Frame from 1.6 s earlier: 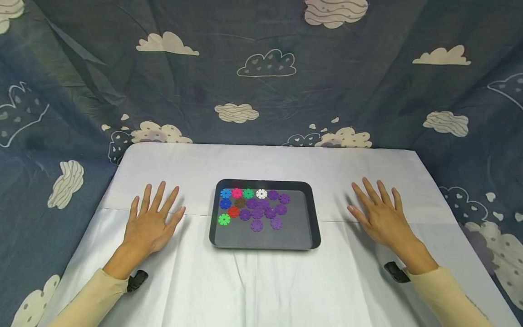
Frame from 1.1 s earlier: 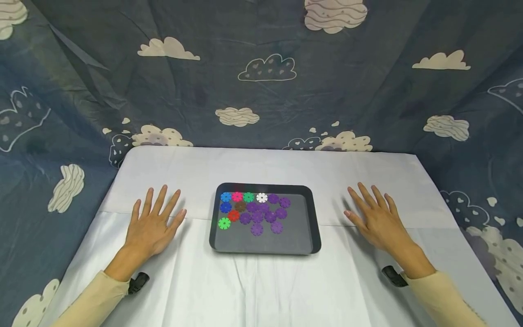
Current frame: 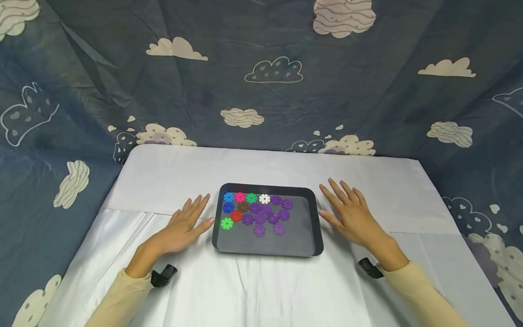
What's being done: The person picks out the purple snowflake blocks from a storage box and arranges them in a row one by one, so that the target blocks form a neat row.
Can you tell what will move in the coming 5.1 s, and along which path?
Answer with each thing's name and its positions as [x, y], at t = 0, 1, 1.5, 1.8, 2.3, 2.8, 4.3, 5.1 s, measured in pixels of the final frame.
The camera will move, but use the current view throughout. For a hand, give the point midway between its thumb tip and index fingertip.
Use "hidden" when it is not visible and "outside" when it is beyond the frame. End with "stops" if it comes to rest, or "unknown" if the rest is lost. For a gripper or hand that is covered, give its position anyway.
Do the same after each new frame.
purple snowflake block: [288, 204] [288, 204] [288, 204] [288, 204] [287, 204] [287, 203] [294, 198] [321, 190]
left hand: [219, 207] [230, 218] unknown
right hand: [327, 198] [302, 199] [294, 198] [295, 204] [293, 204] [293, 205] [298, 200] [324, 191]

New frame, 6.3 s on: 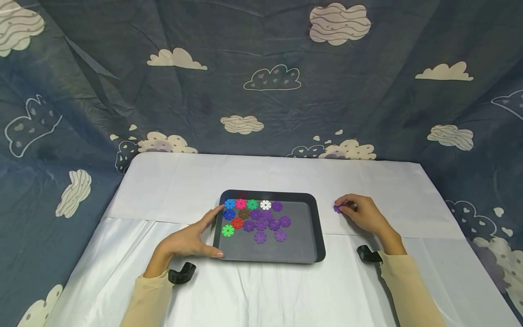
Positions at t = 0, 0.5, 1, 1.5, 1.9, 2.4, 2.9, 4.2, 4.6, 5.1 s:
right hand: [345, 206] [346, 207] [343, 205] [335, 203] [327, 204] [317, 207] [304, 214] [291, 221] stops

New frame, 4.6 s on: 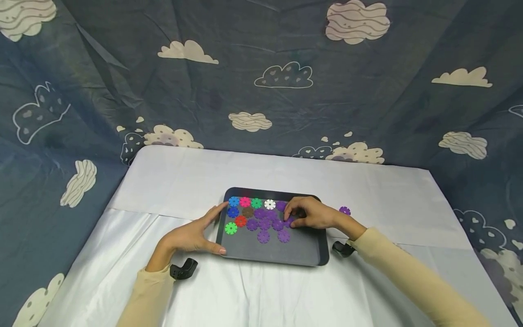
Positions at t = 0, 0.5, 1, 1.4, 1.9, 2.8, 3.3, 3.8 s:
purple snowflake block: [289, 222] [290, 222] [289, 222] [290, 221] [291, 220] [297, 215] [307, 207] [326, 204]
right hand: [295, 222] [295, 223] [295, 223] [295, 223] [296, 223] [299, 217] [311, 207] [331, 201]

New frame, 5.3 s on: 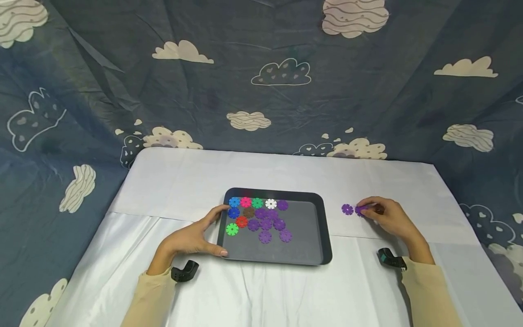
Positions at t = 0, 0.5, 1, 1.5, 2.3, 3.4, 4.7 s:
right hand: [368, 208] [366, 208] [365, 207] [366, 207] [350, 198] [314, 209] [292, 239]

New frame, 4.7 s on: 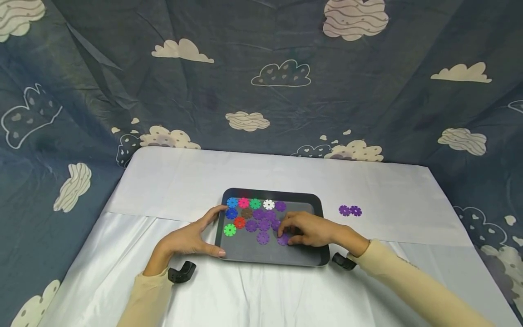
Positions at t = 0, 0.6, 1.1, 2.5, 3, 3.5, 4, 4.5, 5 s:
purple snowflake block: [284, 239] [285, 241] [287, 240] [313, 211] [327, 203] [356, 197] [367, 204] [370, 209] [368, 211]
right hand: [291, 240] [291, 241] [292, 242] [318, 210] [333, 200] [361, 194] [373, 199] [375, 207] [374, 208]

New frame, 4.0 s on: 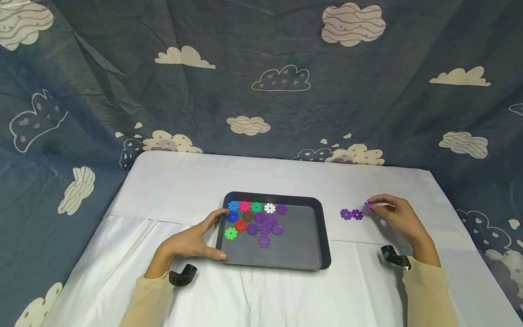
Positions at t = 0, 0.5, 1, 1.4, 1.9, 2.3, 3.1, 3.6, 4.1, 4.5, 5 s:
right hand: [374, 202] [376, 210] [376, 212] [375, 212] [374, 212] [375, 212] [371, 209] [357, 204] [338, 208] [322, 212] [307, 224]

